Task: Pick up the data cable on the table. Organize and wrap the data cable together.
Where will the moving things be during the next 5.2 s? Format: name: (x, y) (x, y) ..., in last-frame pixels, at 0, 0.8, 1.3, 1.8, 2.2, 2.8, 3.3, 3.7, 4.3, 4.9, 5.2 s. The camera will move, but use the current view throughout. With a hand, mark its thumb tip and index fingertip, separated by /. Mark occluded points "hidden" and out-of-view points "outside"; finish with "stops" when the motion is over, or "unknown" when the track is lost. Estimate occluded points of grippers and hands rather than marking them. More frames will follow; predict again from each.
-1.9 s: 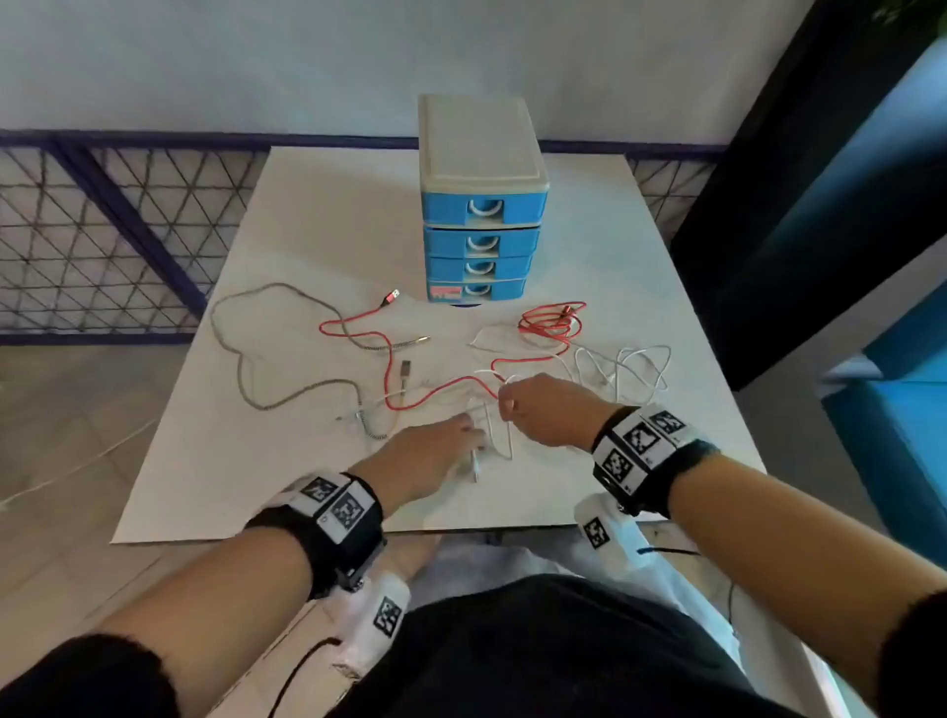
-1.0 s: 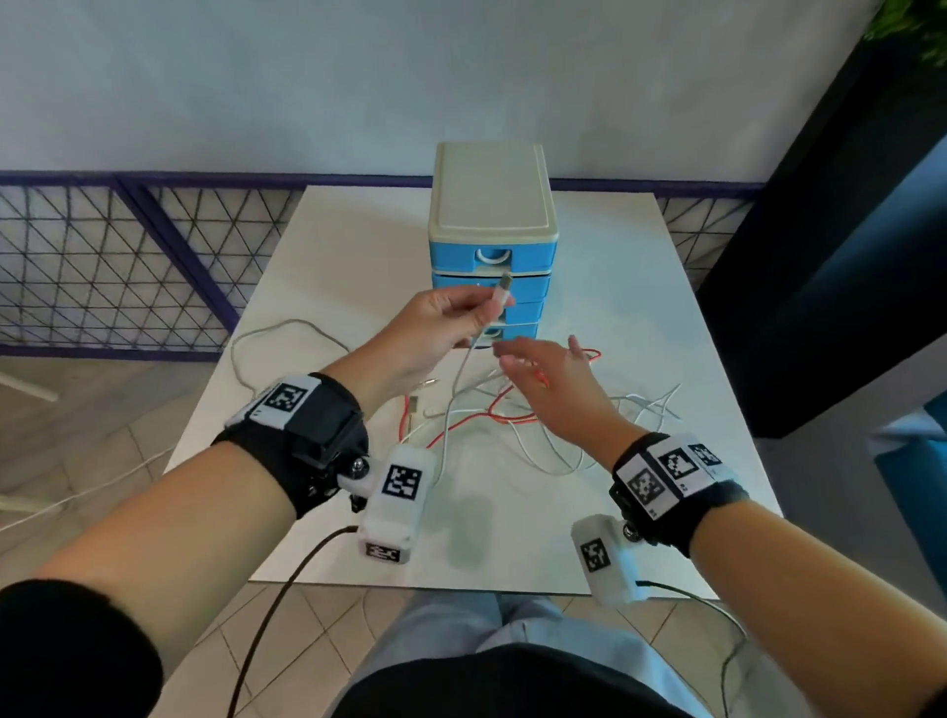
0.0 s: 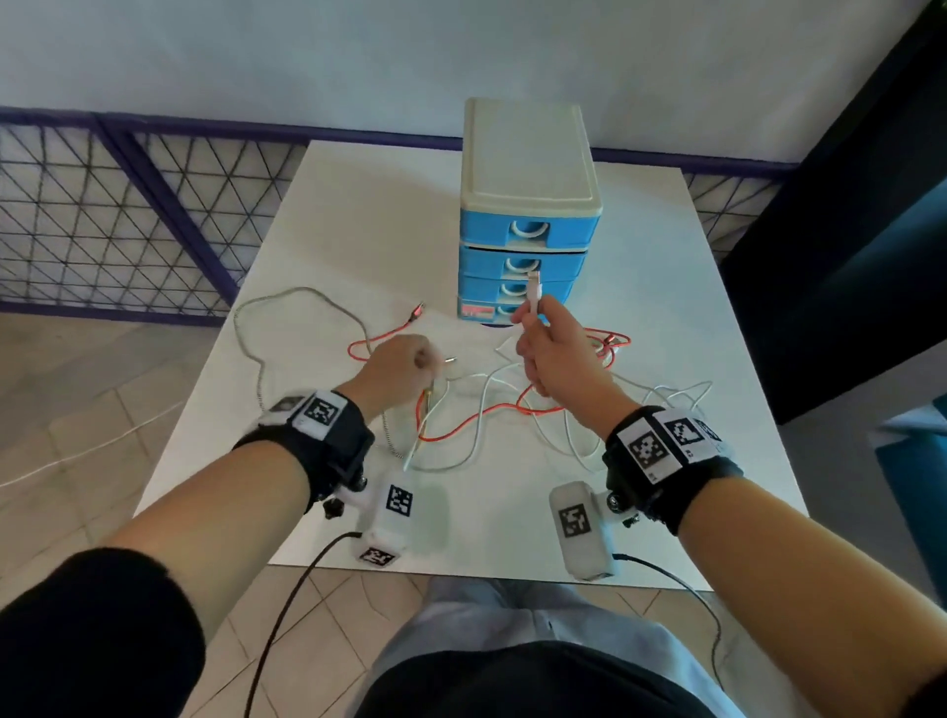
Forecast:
bunch of red, white and grey data cables: (496, 397) (481, 379) (504, 381) (506, 380) (512, 375) (528, 382) (524, 384) (525, 382) (529, 396) (538, 383) (538, 377)
left hand: (435, 369)/(439, 373) (424, 368)/(413, 377) (487, 345)/(489, 368) (475, 341)/(475, 354) (494, 306)/(489, 318) (468, 379)/(469, 383) (444, 349)/(430, 355) (478, 342)/(482, 345) (461, 409)/(485, 390) (473, 304)/(449, 345) (398, 320)/(395, 340)
right hand: (530, 314)/(517, 324) (476, 363)/(466, 384) (486, 319)/(487, 343) (495, 321)/(492, 343) (492, 301)/(487, 320) (543, 297)/(536, 316) (544, 289)/(548, 306) (530, 319)/(529, 332) (535, 320)/(532, 333) (552, 283)/(543, 290) (571, 281)/(559, 294)

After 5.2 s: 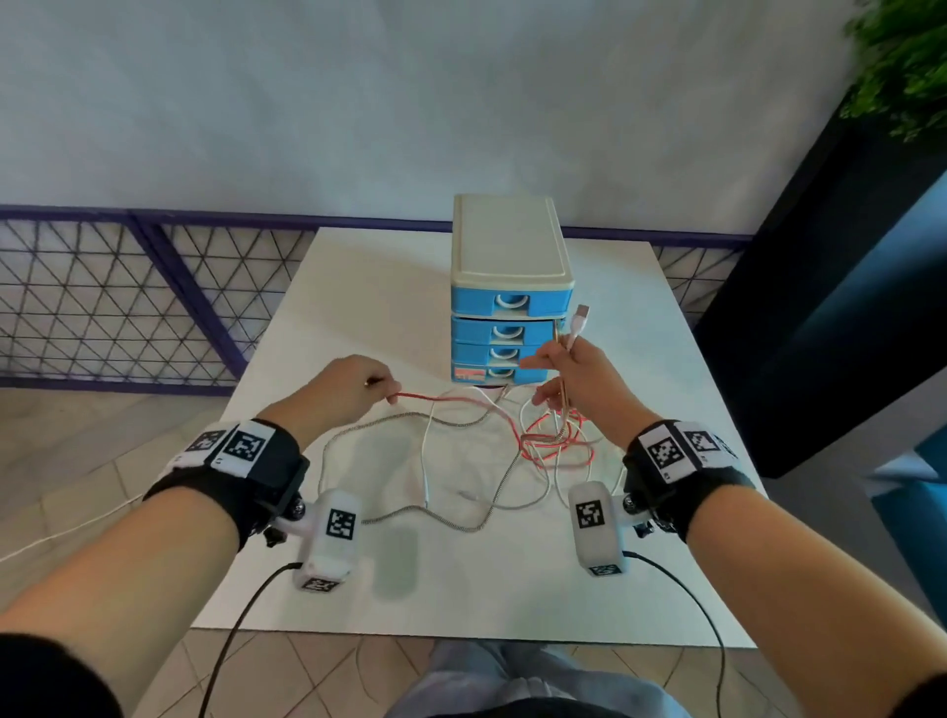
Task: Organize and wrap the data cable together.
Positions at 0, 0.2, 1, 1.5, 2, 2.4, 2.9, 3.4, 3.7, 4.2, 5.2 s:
bunch of red, white and grey data cables: (525, 432) (511, 432) (533, 439) (566, 417) (566, 410) (538, 400) (517, 415) (501, 413) (510, 398) (512, 399) (501, 405)
left hand: (396, 384)/(394, 403) (453, 364)/(453, 345) (554, 413)/(536, 409) (491, 434)/(486, 433) (505, 421)/(494, 428) (503, 350)/(504, 377) (522, 342)/(522, 351) (501, 374)/(480, 393) (501, 365)/(489, 383) (487, 385)/(498, 379) (449, 380)/(458, 375)
right hand: (550, 346)/(539, 357) (524, 335)/(505, 347) (546, 301)/(534, 323) (667, 307)/(646, 330) (657, 309)/(641, 331) (589, 293)/(592, 320) (530, 311)/(545, 348) (531, 335)/(542, 344) (545, 289)/(552, 312) (563, 293)/(565, 306) (543, 338)/(566, 362)

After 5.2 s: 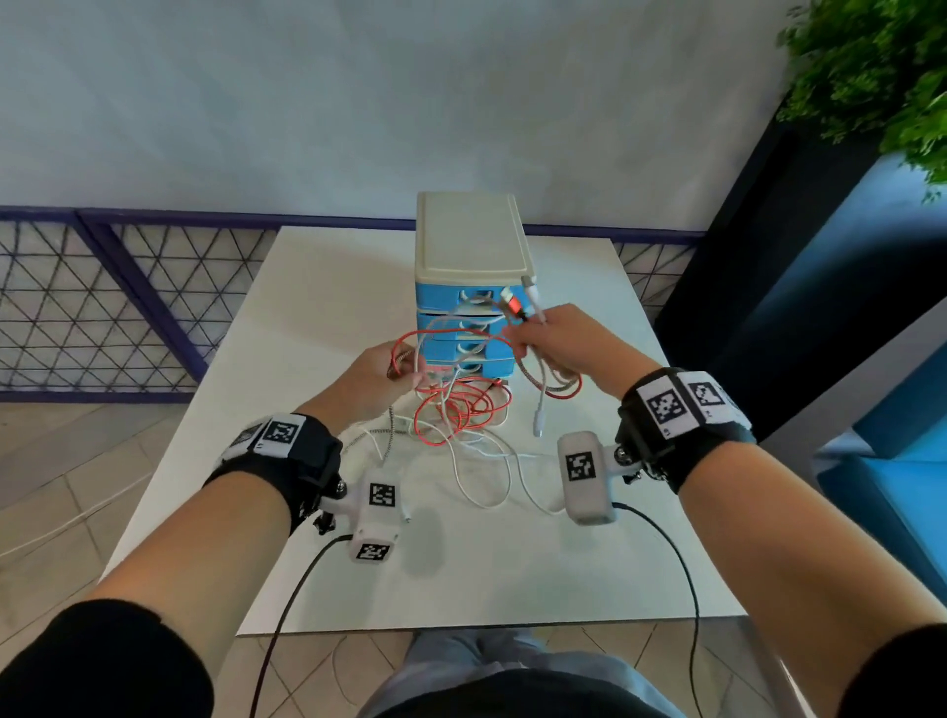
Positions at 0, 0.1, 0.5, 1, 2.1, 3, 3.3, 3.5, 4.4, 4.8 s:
bunch of red, white and grey data cables: (466, 397) (465, 396) (469, 409) (463, 406) (474, 424) (484, 408) (487, 407) (489, 394) (485, 405) (480, 400)
left hand: (416, 375)/(424, 370) (411, 384)/(421, 370) (498, 350)/(494, 336) (443, 291)/(444, 310) (532, 363)/(516, 349) (456, 394)/(461, 371) (454, 391)/(447, 385) (471, 351)/(450, 355) (390, 415)/(387, 433) (390, 284)/(403, 299)
right hand: (505, 330)/(527, 352) (516, 326)/(537, 347) (489, 320)/(507, 349) (516, 305)/(496, 300) (510, 285)/(498, 293) (565, 271)/(555, 290) (582, 262)/(569, 281) (596, 233)/(585, 247) (563, 276)/(555, 289) (577, 264)/(583, 278)

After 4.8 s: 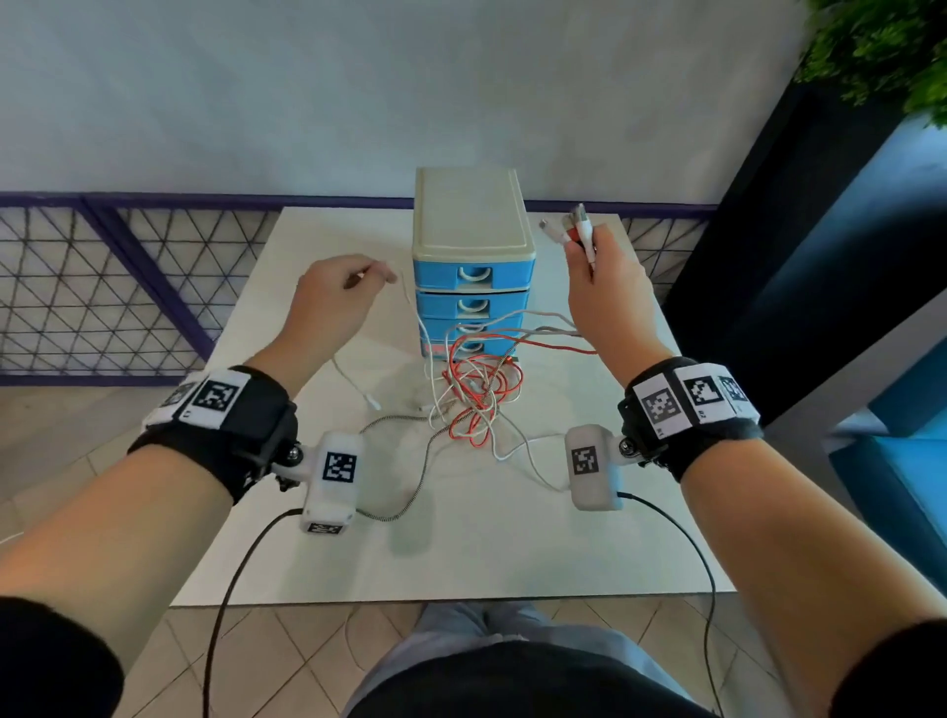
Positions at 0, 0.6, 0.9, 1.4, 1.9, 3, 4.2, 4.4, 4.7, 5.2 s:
bunch of red, white and grey data cables: (476, 378) (469, 382) (478, 374) (481, 377) (486, 395) (463, 407) (472, 424) (466, 424) (463, 422) (464, 411)
left hand: (383, 260)/(398, 276) (471, 225)/(467, 248) (466, 296)/(455, 302) (463, 294)/(463, 329) (357, 387)/(348, 413) (370, 246)/(387, 269) (353, 258)/(356, 246) (329, 231)/(357, 238) (354, 193)/(386, 214) (485, 239)/(507, 248)
right hand: (574, 237)/(582, 252) (461, 307)/(471, 315) (497, 264)/(493, 288) (550, 277)/(554, 297) (637, 270)/(628, 282) (542, 280)/(536, 305) (540, 318)/(529, 335) (532, 317)/(543, 336) (563, 279)/(555, 301) (487, 257)/(466, 287)

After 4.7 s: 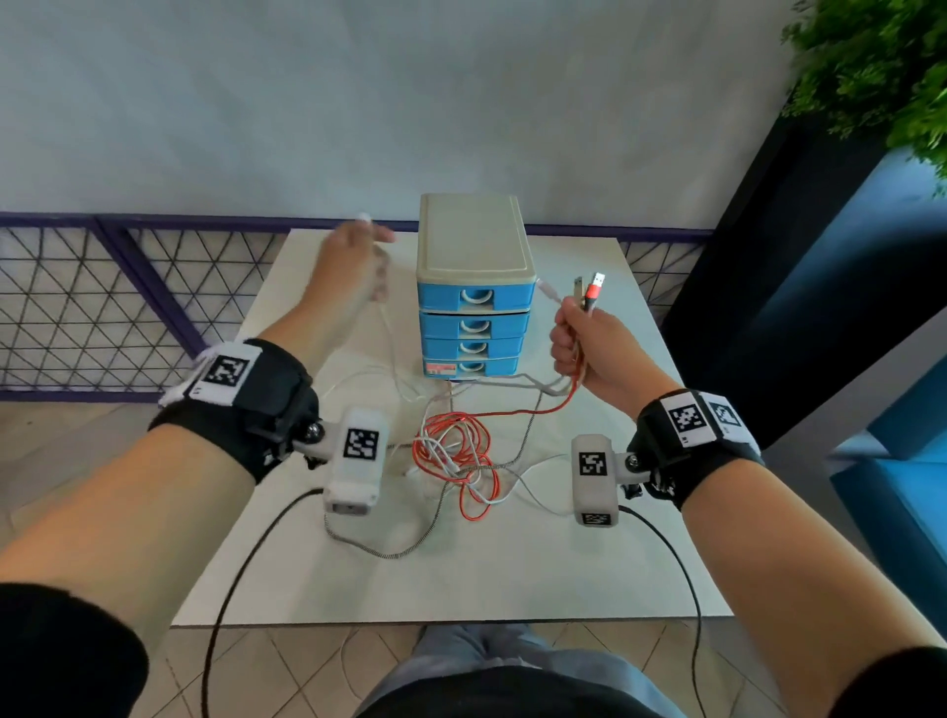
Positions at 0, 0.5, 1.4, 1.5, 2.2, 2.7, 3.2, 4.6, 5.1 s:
bunch of red, white and grey data cables: (465, 441) (466, 431) (467, 439) (460, 436) (458, 415) (456, 400) (465, 392) (450, 409) (454, 416)
left hand: (363, 220)/(393, 240) (487, 264)/(508, 273) (533, 339)/(512, 385) (535, 338)/(516, 389) (468, 341)/(452, 378) (474, 320)/(465, 347) (487, 315)/(496, 322) (460, 335)/(446, 368) (471, 323)/(469, 364)
right hand: (563, 302)/(555, 323) (489, 282)/(469, 310) (547, 254)/(536, 275) (551, 252)/(544, 273) (543, 259)/(536, 270) (512, 295)/(482, 305) (473, 360)/(454, 343) (500, 308)/(500, 331) (518, 303)/(510, 326)

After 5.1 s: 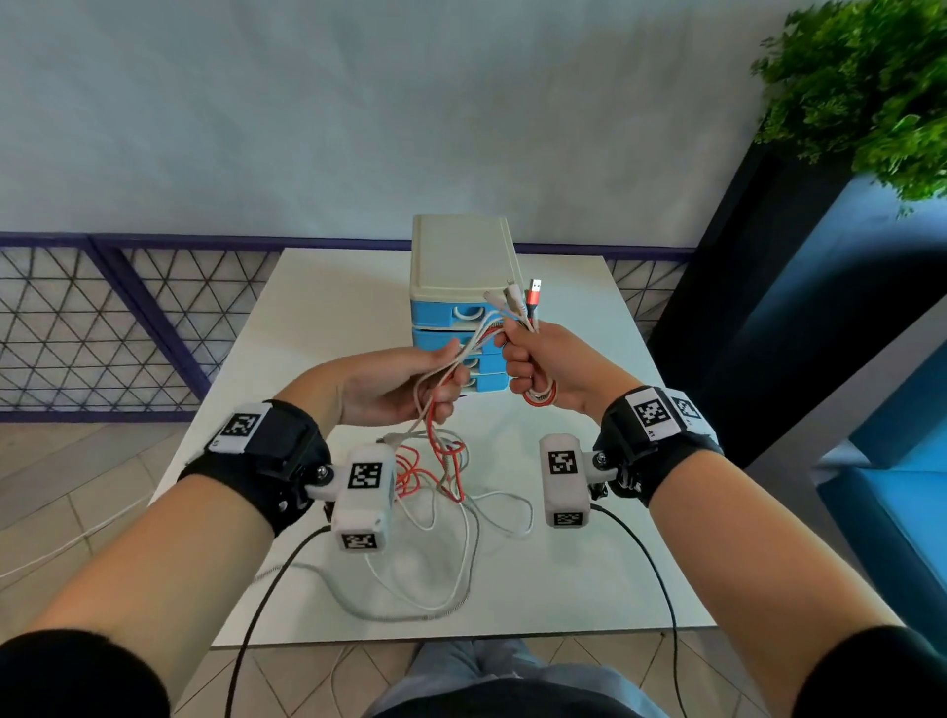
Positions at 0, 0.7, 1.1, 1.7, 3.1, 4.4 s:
bunch of red, white and grey data cables: (447, 429) (443, 420) (436, 420) (515, 334) (467, 382) (492, 352)
left hand: (462, 338)/(461, 378) (450, 347)/(448, 378) (478, 338)/(471, 366) (498, 357)/(494, 344) (403, 426)/(396, 450) (489, 360)/(484, 363)
right hand: (507, 319)/(500, 341) (512, 304)/(505, 327) (519, 269)/(508, 324) (495, 289)/(488, 312) (593, 212)/(584, 252) (539, 228)/(539, 265)

